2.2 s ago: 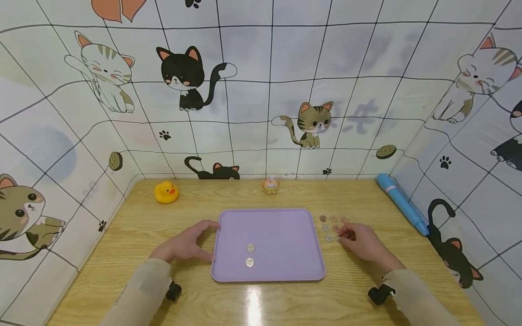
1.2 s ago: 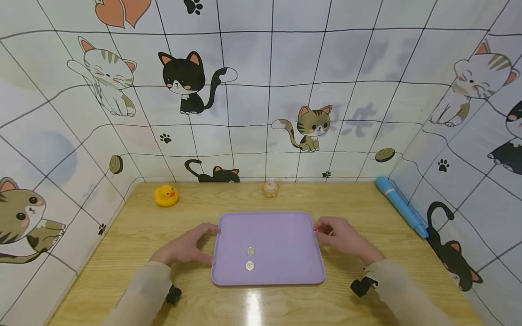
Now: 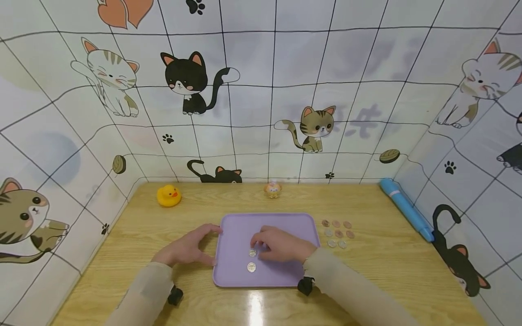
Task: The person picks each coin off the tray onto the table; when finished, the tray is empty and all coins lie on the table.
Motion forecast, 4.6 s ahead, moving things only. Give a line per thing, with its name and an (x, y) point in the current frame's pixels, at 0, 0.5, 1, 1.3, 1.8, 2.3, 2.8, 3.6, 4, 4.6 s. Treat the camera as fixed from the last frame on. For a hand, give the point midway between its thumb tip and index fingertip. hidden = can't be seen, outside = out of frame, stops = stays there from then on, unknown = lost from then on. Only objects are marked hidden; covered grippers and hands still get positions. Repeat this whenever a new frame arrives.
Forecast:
silver coin: (252, 253) (252, 253) (254, 252) (255, 251) (256, 250) (260, 249) (271, 249) (311, 239) (332, 240) (353, 245)
right hand: (259, 252) (255, 256) (258, 254) (260, 254) (260, 254) (263, 252) (274, 250) (314, 239) (335, 239) (354, 242)

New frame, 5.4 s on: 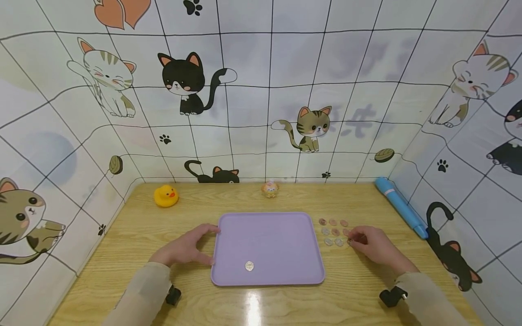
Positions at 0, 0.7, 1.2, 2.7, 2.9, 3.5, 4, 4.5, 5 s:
right hand: (352, 242) (351, 242) (347, 235) (256, 262) (253, 265) (251, 267) (252, 266) (252, 265) (253, 262)

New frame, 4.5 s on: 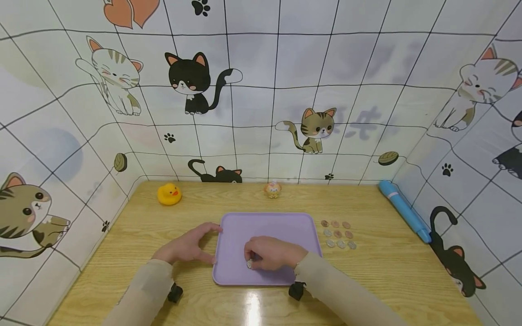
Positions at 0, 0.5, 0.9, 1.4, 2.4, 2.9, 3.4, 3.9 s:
silver coin: (250, 264) (251, 261) (256, 257) (278, 250) (330, 244) (334, 252) stops
right hand: (254, 265) (255, 262) (259, 258) (281, 250) (332, 243) (336, 251) stops

